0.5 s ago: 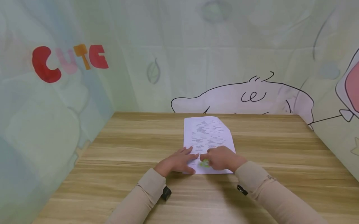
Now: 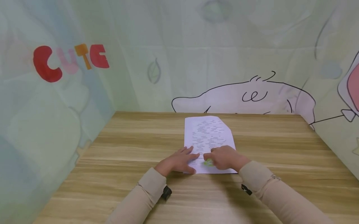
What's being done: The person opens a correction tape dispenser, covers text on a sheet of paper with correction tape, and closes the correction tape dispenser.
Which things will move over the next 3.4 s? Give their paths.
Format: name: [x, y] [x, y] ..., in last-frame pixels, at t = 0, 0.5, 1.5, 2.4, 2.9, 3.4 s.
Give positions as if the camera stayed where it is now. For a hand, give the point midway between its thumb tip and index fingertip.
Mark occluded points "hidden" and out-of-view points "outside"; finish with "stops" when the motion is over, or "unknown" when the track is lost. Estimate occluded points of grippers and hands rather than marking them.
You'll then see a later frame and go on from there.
green correction tape dispenser: [209, 163] [212, 162] [216, 158] [217, 161] [217, 163] [228, 156]
right hand: [203, 160] [206, 160] [210, 156] [208, 158] [207, 164] [221, 156]

